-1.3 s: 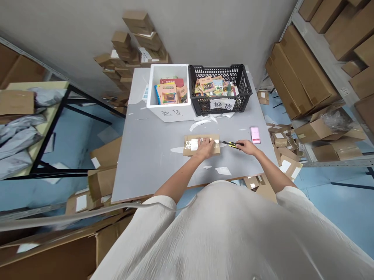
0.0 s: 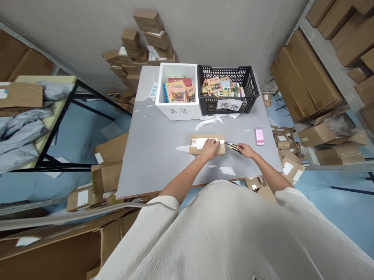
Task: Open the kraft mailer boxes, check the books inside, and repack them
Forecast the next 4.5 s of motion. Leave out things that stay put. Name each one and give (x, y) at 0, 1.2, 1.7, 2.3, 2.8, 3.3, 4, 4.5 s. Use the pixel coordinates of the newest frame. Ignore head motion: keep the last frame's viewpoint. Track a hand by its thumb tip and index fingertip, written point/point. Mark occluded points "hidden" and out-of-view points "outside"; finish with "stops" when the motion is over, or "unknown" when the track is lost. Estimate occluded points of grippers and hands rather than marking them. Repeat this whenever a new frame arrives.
small kraft cardboard box: (207, 144) (208, 145) (208, 145) (208, 144) (210, 135) (217, 131) (229, 139) (217, 146)
black and yellow utility knife: (233, 146) (234, 146) (239, 140) (214, 137) (222, 135) (228, 134) (242, 140) (236, 139)
left hand: (217, 155)/(219, 144) (214, 146)/(219, 135) (216, 145)/(218, 135) (207, 154)/(207, 148) (211, 147)/(208, 139) (217, 143)/(212, 132) (230, 153)/(225, 134) (223, 154)/(226, 142)
right hand: (236, 147)/(236, 150) (236, 149)/(234, 144) (240, 144)/(240, 139) (216, 142)/(215, 137) (221, 138)/(222, 136) (227, 137)/(228, 137) (239, 138)/(241, 139) (234, 139)/(236, 140)

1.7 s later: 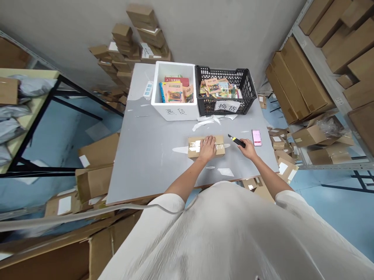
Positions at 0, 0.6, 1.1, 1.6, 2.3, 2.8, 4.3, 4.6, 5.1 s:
small kraft cardboard box: (206, 146) (206, 145) (208, 137) (216, 132) (227, 140) (216, 147) (205, 147) stops
black and yellow utility knife: (237, 141) (212, 138) (221, 136) (227, 135) (241, 141) (234, 140) (228, 144) (230, 147) (231, 149)
left hand: (214, 146)/(216, 137) (206, 155)/(206, 149) (209, 148)/(206, 140) (216, 144)/(210, 133) (229, 154)/(223, 136) (221, 155)/(224, 143) (215, 158)/(218, 147) stops
right hand: (238, 145)/(238, 140) (215, 143)/(214, 138) (220, 139)/(220, 137) (226, 138)/(227, 138) (238, 139)/(239, 140) (233, 140)/(234, 141) (232, 143)/(229, 145) (233, 147)/(232, 149) (234, 148)/(231, 149)

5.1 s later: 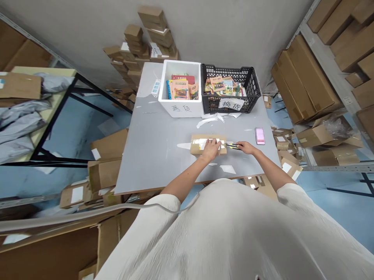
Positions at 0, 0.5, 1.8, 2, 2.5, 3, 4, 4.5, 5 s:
black and yellow utility knife: (234, 146) (233, 148) (234, 146) (242, 141) (242, 145) (243, 146) (239, 146) stops
left hand: (217, 155)/(220, 145) (217, 154)/(220, 144) (214, 143)/(217, 135) (215, 144)/(217, 135) (209, 152)/(210, 145) (206, 154)/(208, 149) (203, 151)/(195, 140) (200, 150)/(200, 143) (201, 161)/(205, 152)
right hand: (236, 146)/(233, 147) (236, 147)/(236, 149) (236, 148)/(234, 142) (242, 145)/(242, 139) (244, 150)/(244, 147) (241, 150)/(244, 147) (226, 141)/(226, 135) (222, 135)/(222, 131) (218, 143)/(219, 133)

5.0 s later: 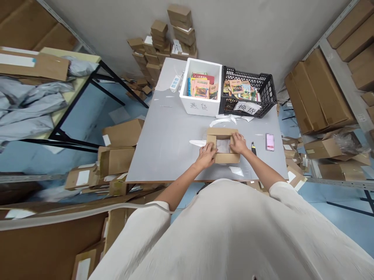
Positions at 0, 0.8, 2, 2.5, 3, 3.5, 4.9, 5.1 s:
white foam wrapping sleeve: (223, 145) (223, 145) (213, 145) (214, 150) (214, 148) (221, 142) (249, 148) (250, 145)
small peach picture book: hidden hidden hidden hidden hidden (221, 145) (248, 150) hidden
left hand: (212, 159)/(217, 151) (212, 154)/(210, 138) (215, 157)/(214, 135) (213, 159)/(214, 136) (213, 159)/(213, 136) (212, 158)/(213, 135) (211, 153)/(207, 135) (207, 145)/(197, 133)
right hand: (230, 144)/(232, 134) (230, 146)/(232, 133) (223, 150)/(219, 151) (219, 153)/(212, 151) (220, 153)/(217, 153) (229, 144)/(228, 145) (248, 146)/(248, 145) (244, 146)/(242, 146)

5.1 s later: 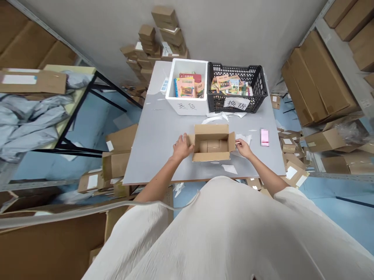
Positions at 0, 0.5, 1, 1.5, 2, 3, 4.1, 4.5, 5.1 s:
small kraft cardboard box: (212, 144) (215, 142) (212, 135) (190, 126) (186, 125) stops
white foam wrapping sleeve: (242, 142) (242, 142) (242, 142) (242, 142) (242, 142) (240, 145) (235, 149) (233, 148) (221, 146)
small peach picture book: hidden hidden hidden hidden (230, 149) (239, 146) (236, 149) (233, 147) (227, 144)
left hand: (196, 144)/(186, 133) (197, 150)/(193, 137) (196, 147)/(194, 134) (178, 133)/(172, 126) (181, 131)/(177, 121) (231, 153)/(234, 150) (230, 157)/(232, 150) (230, 145)/(229, 147) (222, 137)/(218, 134)
right hand: (235, 143)/(233, 143) (229, 145)/(228, 144) (225, 141)/(225, 139) (202, 131)/(204, 128) (213, 131)/(213, 130) (242, 156)/(242, 151) (239, 155)/(237, 155) (234, 149)/(233, 142) (225, 145)/(221, 136)

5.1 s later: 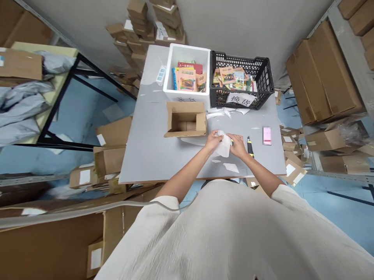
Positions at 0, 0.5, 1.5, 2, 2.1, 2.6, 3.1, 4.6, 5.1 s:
white foam wrapping sleeve: (223, 145) (210, 122) (193, 124) (187, 125) stops
left hand: (225, 135)/(221, 132) (207, 124)/(206, 121) (192, 132)/(194, 128) (195, 128)/(199, 125) (200, 128)/(204, 125) (227, 146)/(231, 144) (225, 159)/(231, 151) unknown
right hand: (228, 144)/(224, 135) (213, 121)/(208, 118) (197, 125)/(193, 122) (206, 124)/(200, 122) (212, 123)/(206, 121) (238, 145)/(234, 143) (236, 158)/(234, 151) (230, 148)/(230, 147) (233, 144)/(232, 142)

